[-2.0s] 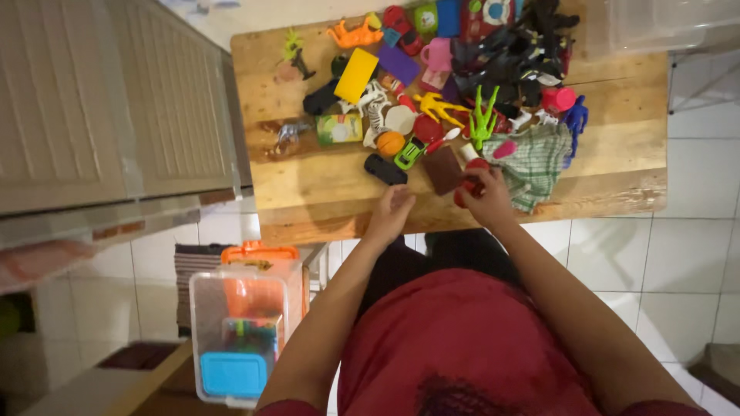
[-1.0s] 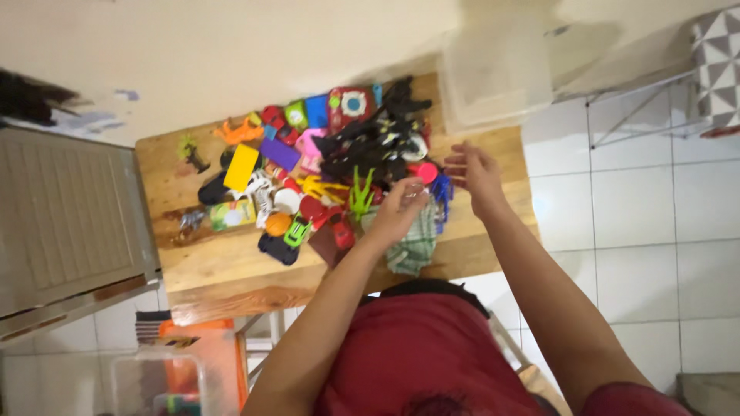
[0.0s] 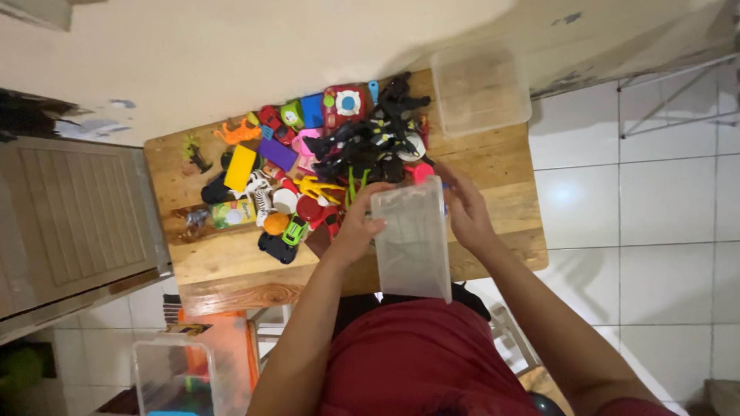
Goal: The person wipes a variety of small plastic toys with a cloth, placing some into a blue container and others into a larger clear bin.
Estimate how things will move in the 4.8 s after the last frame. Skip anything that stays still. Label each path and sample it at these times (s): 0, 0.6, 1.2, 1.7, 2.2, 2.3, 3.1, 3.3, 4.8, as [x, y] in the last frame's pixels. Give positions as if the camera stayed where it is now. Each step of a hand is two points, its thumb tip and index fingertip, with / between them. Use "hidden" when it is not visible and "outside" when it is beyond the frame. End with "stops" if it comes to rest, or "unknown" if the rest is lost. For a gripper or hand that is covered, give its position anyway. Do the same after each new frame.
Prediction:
clear plastic container: [410, 240] [413, 241] [421, 240] [422, 231] [409, 222] [412, 226] [410, 223] [408, 225] [389, 204]
clear plastic lid: [444, 239] [444, 242] [452, 241] [454, 226] [459, 218] [445, 219] [443, 215] [442, 218] [496, 182]
left hand: [382, 226]/[388, 190] [385, 206]/[415, 204] [391, 206]/[428, 209] [389, 200]/[400, 199] [380, 194]/[389, 184] [384, 199]/[389, 183] [373, 201]/[378, 180] [370, 205]/[375, 184] [330, 200]/[369, 188]
right hand: [451, 191]/[441, 168] [458, 168]/[444, 183] [479, 152]/[453, 181] [494, 151]/[459, 167] [510, 127]/[476, 154] [463, 143]/[441, 144] [441, 148]/[418, 167] [438, 151]/[415, 169] [466, 223]/[473, 223]

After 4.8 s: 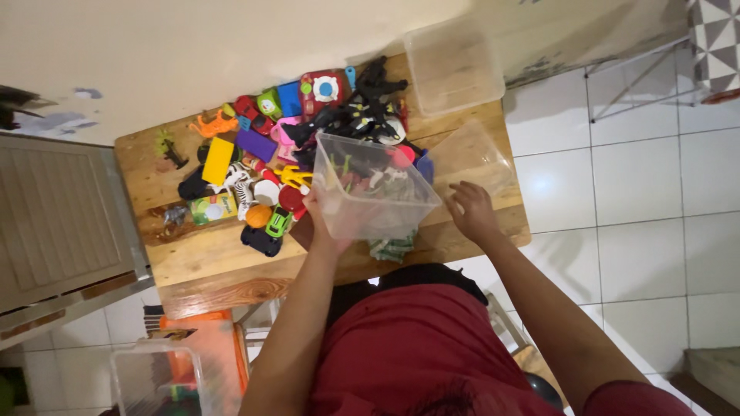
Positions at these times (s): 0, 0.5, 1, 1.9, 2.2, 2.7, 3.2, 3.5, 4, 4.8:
red toy car: [320, 224] [320, 224] [320, 224] [320, 224] [320, 224] [326, 225] [262, 226] [262, 228] [284, 232] [289, 193]
clear plastic container: [370, 188] [336, 208] [234, 278] [219, 271] stops
green checked cloth: [391, 225] [391, 225] [391, 225] [391, 225] [391, 225] [391, 225] [391, 225] [391, 225] [390, 216] [388, 252]
small orange basketball: [258, 215] [258, 215] [258, 215] [272, 211] [272, 174] stops
left hand: [310, 186]/[350, 173] [280, 225]/[285, 212] [210, 318]/[190, 297] [224, 297]/[195, 280] [215, 284]/[188, 269] [263, 264]/[257, 251] [269, 236]/[284, 227] [273, 237]/[278, 232] [273, 235]/[286, 227] [289, 208]/[280, 186]
right hand: [446, 203]/[452, 204] [370, 220]/[367, 195] [264, 267]/[265, 256] [259, 216]/[264, 197] [263, 206]/[271, 181] [324, 238]/[328, 206] [270, 246]/[275, 226] [321, 230]/[325, 216] [382, 223]/[385, 220] [369, 231]/[381, 214]

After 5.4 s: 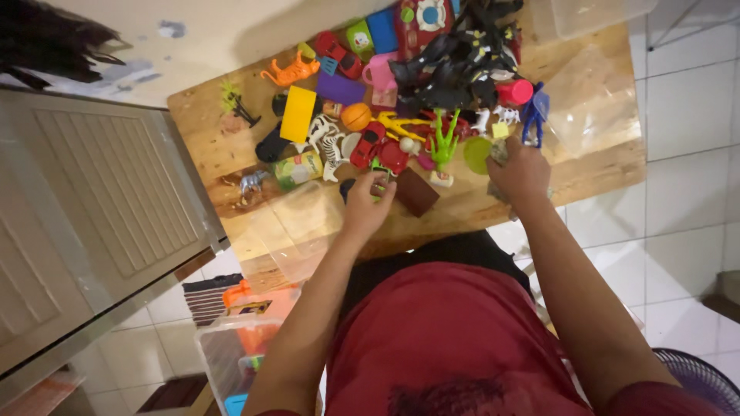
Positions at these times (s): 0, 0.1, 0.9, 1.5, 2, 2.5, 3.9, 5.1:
green checked cloth: [504, 179] [495, 187] [356, 227] [331, 254] [359, 218] [351, 227] [344, 292] [359, 244]
lime green toy plate: [479, 155] [463, 166] [340, 208] [314, 216] [320, 211] [316, 212] [310, 223] [326, 215]
left hand: [393, 188]/[385, 177] [400, 186]/[395, 176] [311, 197]/[347, 180] [288, 215]/[320, 199] [292, 209]/[321, 190] [291, 210]/[322, 196] [286, 233]/[316, 211] [294, 207]/[302, 199]
right hand: [488, 161]/[507, 153] [484, 166]/[500, 157] [347, 251]/[329, 237] [322, 259]/[309, 251] [318, 236]/[304, 224] [322, 263]/[298, 259] [312, 271]/[305, 260] [337, 224]/[330, 213]

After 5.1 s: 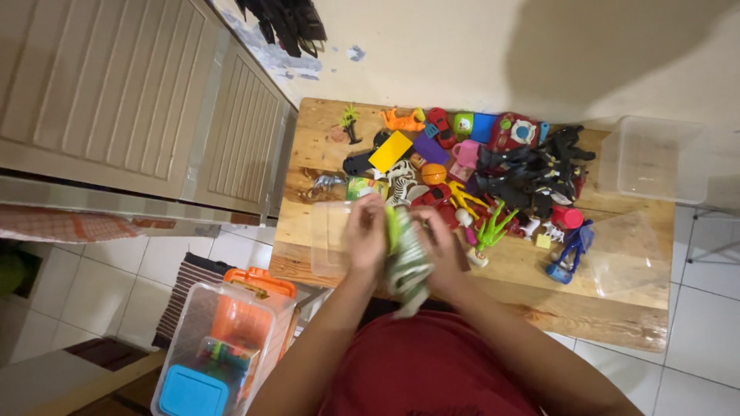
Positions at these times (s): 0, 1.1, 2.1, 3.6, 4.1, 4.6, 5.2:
green checked cloth: [409, 261] [436, 281] [498, 265] [435, 251] [448, 241] [445, 244] [409, 234]
lime green toy plate: [391, 228] [363, 238] [367, 226] stops
red toy plate: [447, 216] [447, 216] [448, 222] [385, 226] [393, 251] [373, 230] [391, 220]
left hand: [373, 208]/[379, 207] [359, 227]/[354, 231] [370, 244]/[366, 231] [367, 223]/[388, 213] [380, 233]/[397, 223] [355, 219]/[371, 214] [379, 216]/[403, 205]
right hand: [405, 233]/[404, 222] [424, 261]/[425, 245] [445, 239]/[447, 230] [389, 249]/[385, 238] [395, 244]/[389, 228] [401, 256]/[391, 242] [401, 235]/[401, 220]

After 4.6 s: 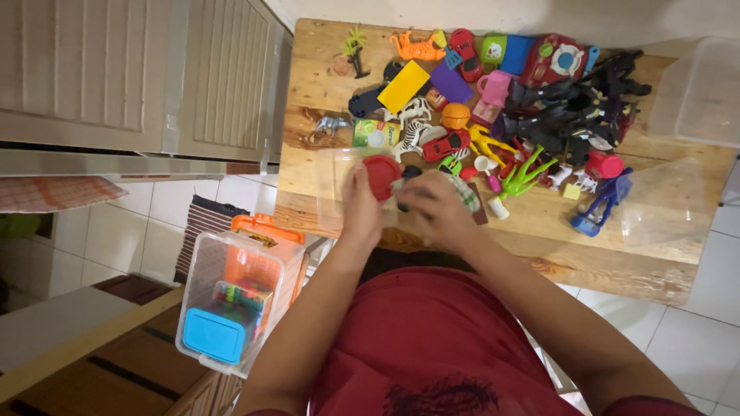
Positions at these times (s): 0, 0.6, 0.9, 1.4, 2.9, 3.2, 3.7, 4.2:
green checked cloth: [461, 194] [421, 183] [421, 174] [445, 194] [538, 244] [600, 242] [622, 226] [643, 212]
red toy plate: [380, 177] [401, 166] [401, 182] [382, 177] [374, 161] stops
small yellow square toy piece: [571, 192] [571, 192] [571, 192] [571, 192] [571, 192] [571, 192] [581, 185] [597, 192]
left hand: [360, 164]/[379, 158] [387, 161]/[415, 148] [381, 164]/[414, 152] [362, 166]/[394, 165] [476, 197]/[472, 186] [506, 227]/[499, 215] [503, 223]/[497, 213] [562, 196]/[569, 185]
right hand: [411, 206]/[400, 192] [412, 184]/[412, 167] [410, 177]/[406, 164] [397, 210]/[388, 196] [536, 197]/[533, 196] [553, 196]/[573, 181] [563, 191]/[573, 179] [582, 213]/[600, 205]

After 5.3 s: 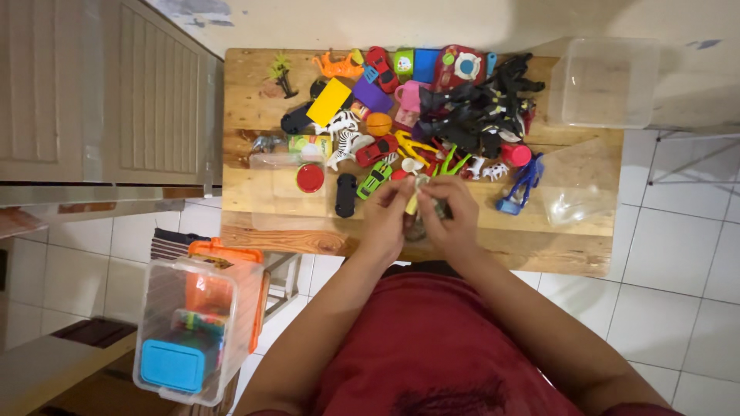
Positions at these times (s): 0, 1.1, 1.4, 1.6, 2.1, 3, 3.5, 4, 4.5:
green checked cloth: [421, 216] [401, 247] [418, 220] [424, 210] [402, 243] [368, 235] [368, 233] [457, 249] [445, 253]
small yellow square toy piece: [412, 205] [392, 198] [388, 197] [386, 197] [379, 195] [318, 180] [313, 178] stops
left hand: [409, 179]/[414, 184] [365, 174]/[395, 159] [383, 183]/[408, 158] [408, 194]/[382, 156] [365, 178]/[358, 145] [325, 181]/[315, 180] [319, 179]/[313, 167] [403, 234]/[402, 228] [409, 229]/[403, 215]
right hand: [425, 193]/[430, 191] [394, 223]/[392, 209] [404, 207]/[405, 194] [411, 197]/[411, 185] [393, 209]/[393, 201] [348, 222]/[349, 213] [354, 223]/[358, 209] [434, 219]/[445, 212] [423, 227]/[430, 214]

